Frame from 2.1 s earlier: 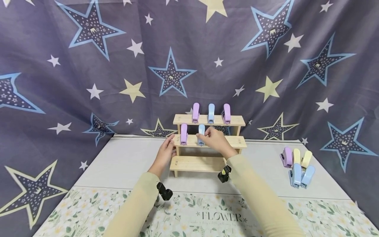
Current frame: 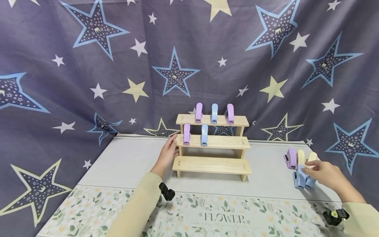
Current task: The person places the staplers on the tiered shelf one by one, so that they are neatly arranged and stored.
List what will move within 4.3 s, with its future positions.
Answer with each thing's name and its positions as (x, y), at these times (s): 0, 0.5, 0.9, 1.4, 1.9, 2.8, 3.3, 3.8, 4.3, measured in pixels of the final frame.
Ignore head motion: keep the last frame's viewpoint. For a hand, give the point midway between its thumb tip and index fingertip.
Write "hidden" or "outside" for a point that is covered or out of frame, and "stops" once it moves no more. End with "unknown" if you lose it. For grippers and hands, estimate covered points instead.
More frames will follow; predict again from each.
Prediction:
light blue stapler: (300, 177) (299, 177) (298, 177) (293, 174) (277, 156) (230, 138) (223, 136) stops
right hand: (299, 165) (296, 175) (294, 180) (290, 176) (275, 158) (228, 140) (220, 138) stops

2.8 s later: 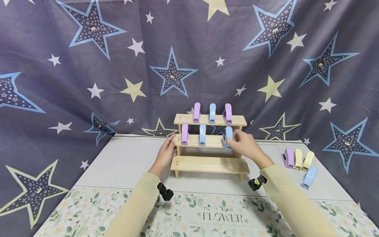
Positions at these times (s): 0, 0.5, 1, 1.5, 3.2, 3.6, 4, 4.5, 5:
light blue stapler: (228, 138) (221, 135) stops
light blue stapler: (309, 177) (309, 177) (309, 177) (309, 177) (309, 177) (309, 177) (309, 178) (309, 178) (302, 169)
right hand: (226, 140) (218, 137) (217, 137) (216, 137) (300, 162) unknown

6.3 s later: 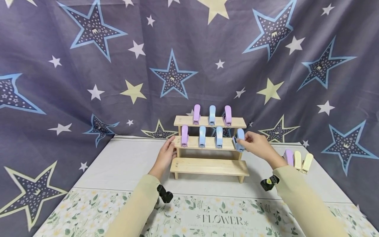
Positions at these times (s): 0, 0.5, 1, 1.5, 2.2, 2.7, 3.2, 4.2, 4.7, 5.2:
purple stapler: (289, 157) (289, 157) (289, 157) (289, 157) (288, 160) (287, 159) (285, 160) (280, 163) (263, 162) (233, 166)
right hand: (237, 142) (233, 139) (236, 136) (258, 142) (286, 154) (283, 157) (280, 164) (277, 163) (259, 161) (230, 165)

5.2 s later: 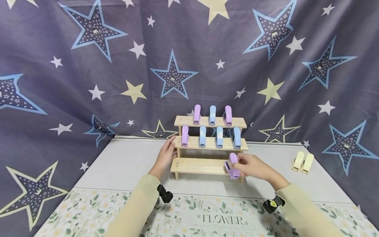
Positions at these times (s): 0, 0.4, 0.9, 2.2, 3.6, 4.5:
purple stapler: (233, 166) (209, 163) (195, 161) (192, 160) stops
right hand: (230, 165) (206, 163) (192, 161) (199, 161) (296, 157) (289, 165)

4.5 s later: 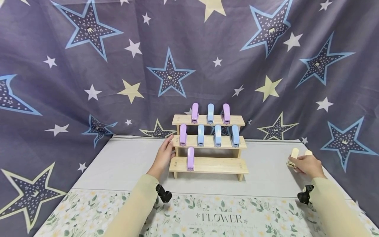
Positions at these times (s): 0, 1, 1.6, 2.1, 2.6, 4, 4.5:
pale yellow stapler: (293, 158) (285, 161) (270, 159) (245, 164) (220, 162) (210, 159) (210, 159)
right hand: (287, 162) (281, 163) (266, 162) (242, 167) (216, 165) (215, 161) (257, 156)

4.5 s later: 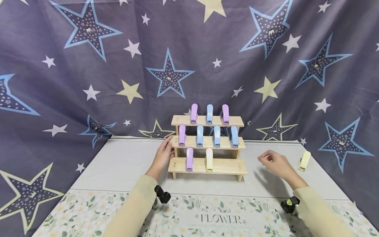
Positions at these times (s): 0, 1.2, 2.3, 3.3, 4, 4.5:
pale yellow stapler: (304, 161) (304, 161) (302, 163) (274, 160) (241, 164) (228, 162)
right hand: (255, 157) (305, 161) (297, 164) (270, 160) (238, 164) (225, 162)

